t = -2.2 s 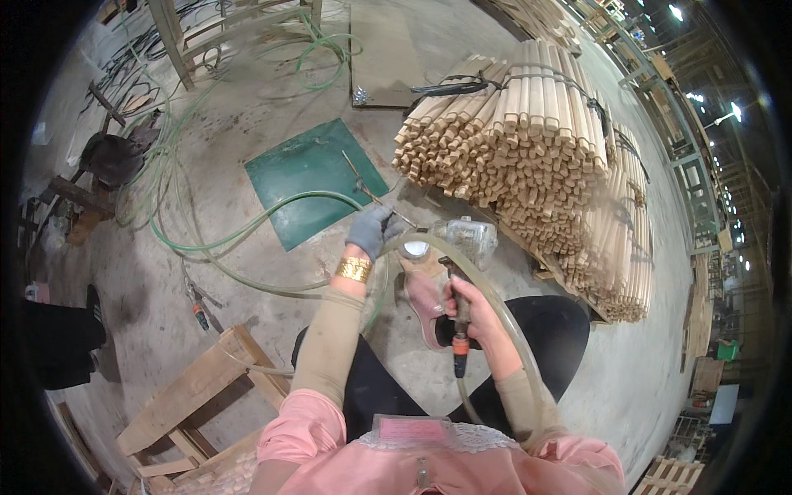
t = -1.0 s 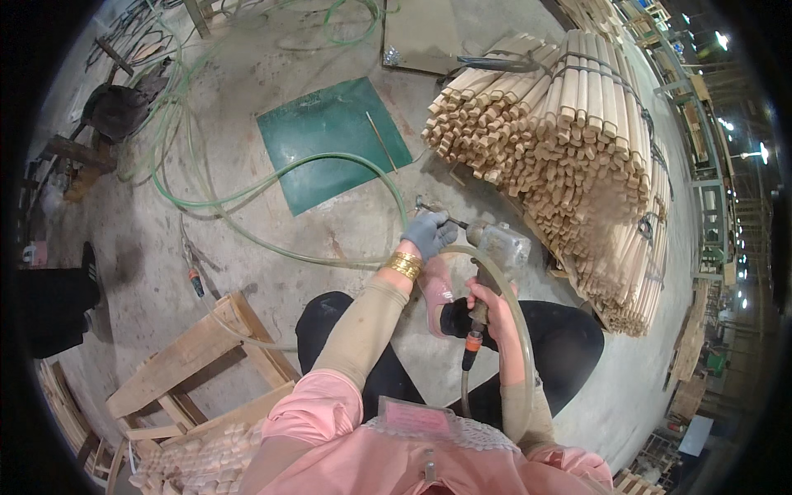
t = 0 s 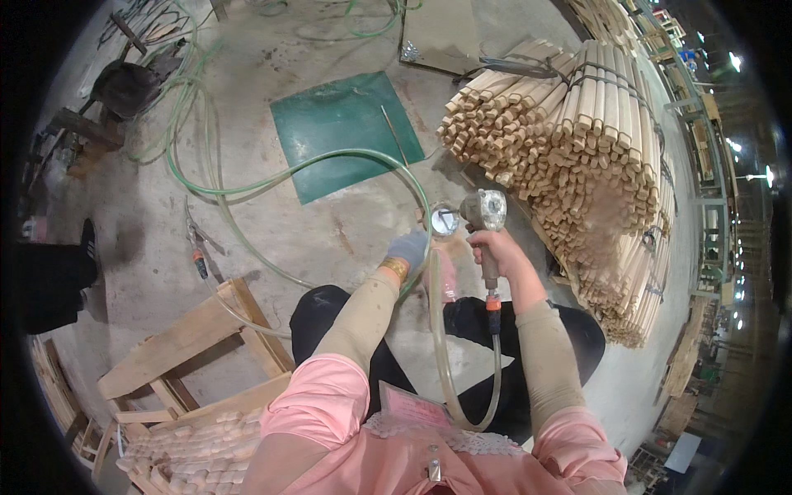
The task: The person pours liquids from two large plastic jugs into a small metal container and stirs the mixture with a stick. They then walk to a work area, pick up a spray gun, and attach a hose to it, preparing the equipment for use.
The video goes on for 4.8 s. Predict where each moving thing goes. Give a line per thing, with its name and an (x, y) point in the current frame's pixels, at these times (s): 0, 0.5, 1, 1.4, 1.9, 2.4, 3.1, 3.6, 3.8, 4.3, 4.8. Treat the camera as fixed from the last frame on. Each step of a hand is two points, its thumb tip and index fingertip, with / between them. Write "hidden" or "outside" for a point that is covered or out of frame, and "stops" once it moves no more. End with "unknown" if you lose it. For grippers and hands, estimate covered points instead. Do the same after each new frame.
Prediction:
pneumatic mixing drill: (486, 220) (485, 219) (489, 221) (489, 220) (489, 225) (491, 225) (487, 221) (489, 224) (489, 225) (470, 210) (484, 223)
translucent green air hose: (428, 235) (346, 210) (343, 208) (345, 205) (346, 207) (346, 207) (342, 205) (344, 206) (344, 206) (313, 203) (339, 205)
left hand: (428, 243)/(424, 240) (353, 205)/(357, 205) (360, 204)/(359, 208) (360, 202)/(355, 207) (362, 199)/(360, 204) (365, 199)/(364, 204) (355, 203)/(358, 206) (358, 201)/(358, 206) (361, 201)/(359, 206) (324, 199)/(329, 204) (358, 201)/(356, 207)
right hand: (471, 237)/(469, 229) (471, 238)/(465, 231) (472, 237)/(470, 232) (471, 237)/(469, 231) (472, 244)/(469, 237) (473, 241)/(471, 238) (468, 234)/(467, 233) (471, 241)/(469, 239) (471, 240)/(471, 240) (451, 226)/(450, 227) (467, 237)/(467, 239)

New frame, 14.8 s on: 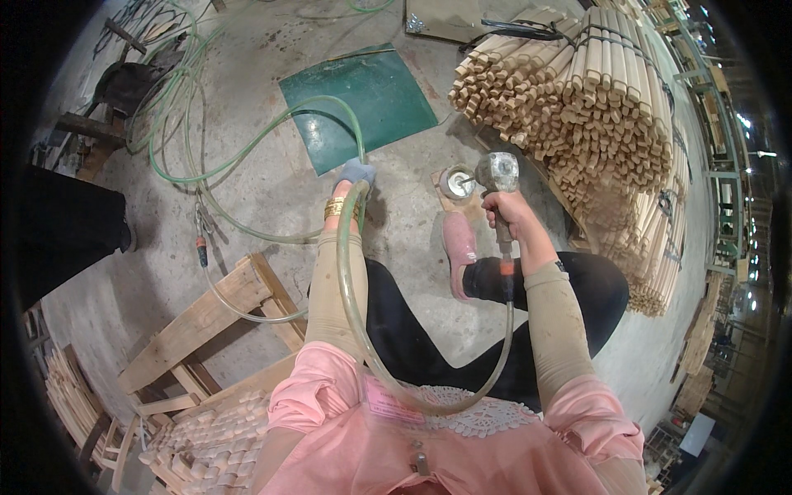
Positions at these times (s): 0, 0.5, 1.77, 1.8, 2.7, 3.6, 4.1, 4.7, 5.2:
translucent green air hose: (360, 178) (343, 178) (356, 179) (356, 180) (350, 180) (354, 186) (355, 191) (341, 196) (344, 193)
left hand: (375, 169)/(371, 175) (355, 168)/(355, 172) (370, 168)/(368, 173) (369, 167)/(367, 172) (367, 171)/(360, 172) (370, 191)/(366, 197) (375, 199)/(365, 202) (363, 202)/(351, 203) (368, 199)/(359, 205)

